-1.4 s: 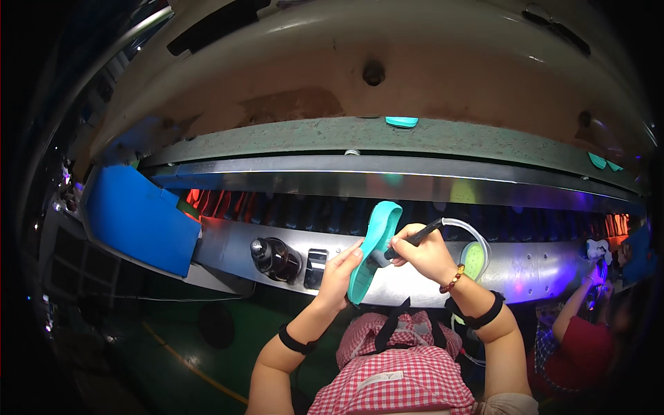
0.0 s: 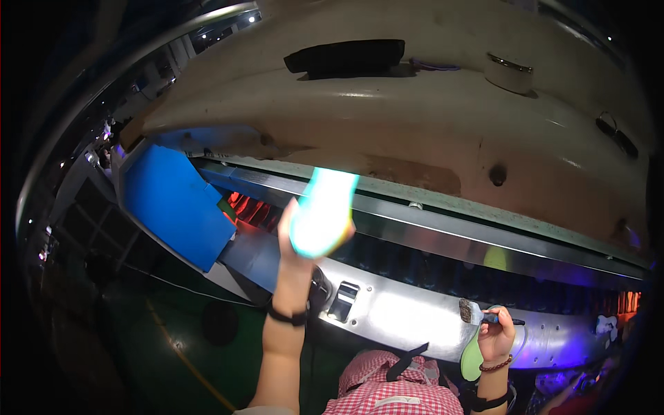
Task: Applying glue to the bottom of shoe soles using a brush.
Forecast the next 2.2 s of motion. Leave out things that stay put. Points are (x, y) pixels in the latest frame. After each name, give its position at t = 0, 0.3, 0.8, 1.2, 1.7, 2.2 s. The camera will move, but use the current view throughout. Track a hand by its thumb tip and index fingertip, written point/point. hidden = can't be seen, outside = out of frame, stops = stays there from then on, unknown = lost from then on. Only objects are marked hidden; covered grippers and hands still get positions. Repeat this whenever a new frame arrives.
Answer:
teal shoe sole: hidden hidden (415, 201) (382, 245) (419, 322) (410, 314)
black-handled glue brush with tube: (487, 317) (487, 322) (492, 332) (478, 306) (446, 302) (445, 335)
left hand: (300, 209)/(334, 200) (344, 125)/(353, 129) (420, 191)/(414, 181) (355, 281)/(372, 262) (385, 303)/(427, 302) (371, 295)/(413, 290)
right hand: (505, 313)/(499, 313) (501, 324)/(495, 318) (493, 336)/(497, 326) (485, 312)/(486, 300) (442, 303)/(442, 295) (436, 344)/(433, 337)

